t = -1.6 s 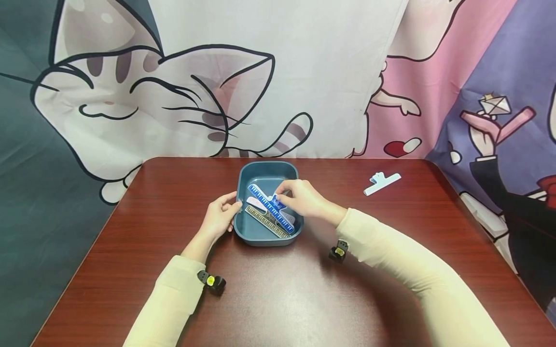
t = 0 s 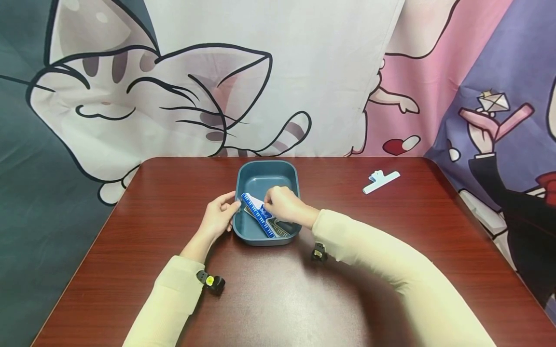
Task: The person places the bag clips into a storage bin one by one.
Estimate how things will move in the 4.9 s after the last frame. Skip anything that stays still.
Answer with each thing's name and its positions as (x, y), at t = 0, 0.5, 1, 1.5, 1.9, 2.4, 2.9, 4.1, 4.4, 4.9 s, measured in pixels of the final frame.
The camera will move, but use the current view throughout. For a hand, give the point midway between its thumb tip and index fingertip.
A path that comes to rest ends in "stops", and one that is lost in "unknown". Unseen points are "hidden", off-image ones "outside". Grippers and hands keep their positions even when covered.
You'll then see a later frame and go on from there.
right hand: (264, 206) (263, 205) (264, 208) (264, 205) (260, 205) (270, 197) (279, 193) (310, 192) (317, 190) (334, 185)

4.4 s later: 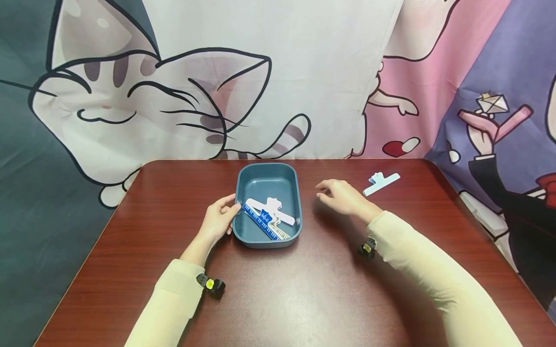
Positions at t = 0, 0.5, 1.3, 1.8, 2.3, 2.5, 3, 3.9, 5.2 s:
right hand: (316, 192) (334, 187) (353, 182) (359, 181) (364, 180) (366, 179) (371, 178) (374, 180) (382, 178)

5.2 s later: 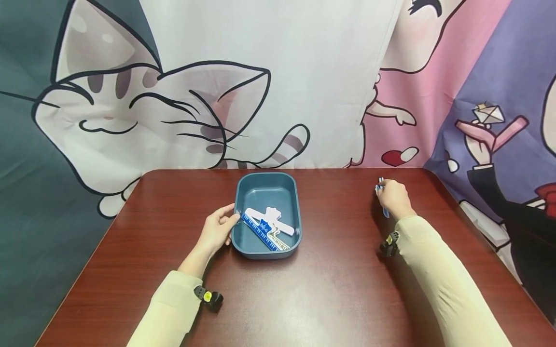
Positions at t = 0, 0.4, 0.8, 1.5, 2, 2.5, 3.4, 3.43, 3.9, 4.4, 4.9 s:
pale blue bag clip: (383, 197) (385, 197) (386, 197) (380, 194) (371, 195) (363, 195) (351, 197) (351, 197) (348, 197) (341, 196) (335, 196)
right hand: (381, 186) (382, 189) (386, 187) (386, 185) (379, 185) (374, 188) (361, 190) (361, 190) (358, 190) (351, 192) (345, 192)

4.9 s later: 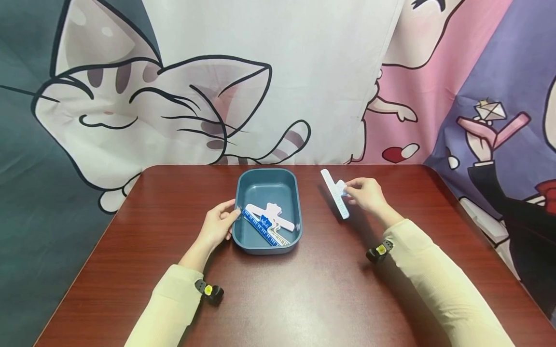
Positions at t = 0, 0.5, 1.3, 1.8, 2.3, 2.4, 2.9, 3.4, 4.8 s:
pale blue bag clip: (335, 193) (328, 194) (311, 199) (297, 201) (283, 202) (280, 203) (273, 205) (270, 209) (269, 216)
right hand: (346, 189) (336, 187) (320, 191) (306, 193) (288, 193) (286, 193) (279, 196) (276, 199) (273, 206)

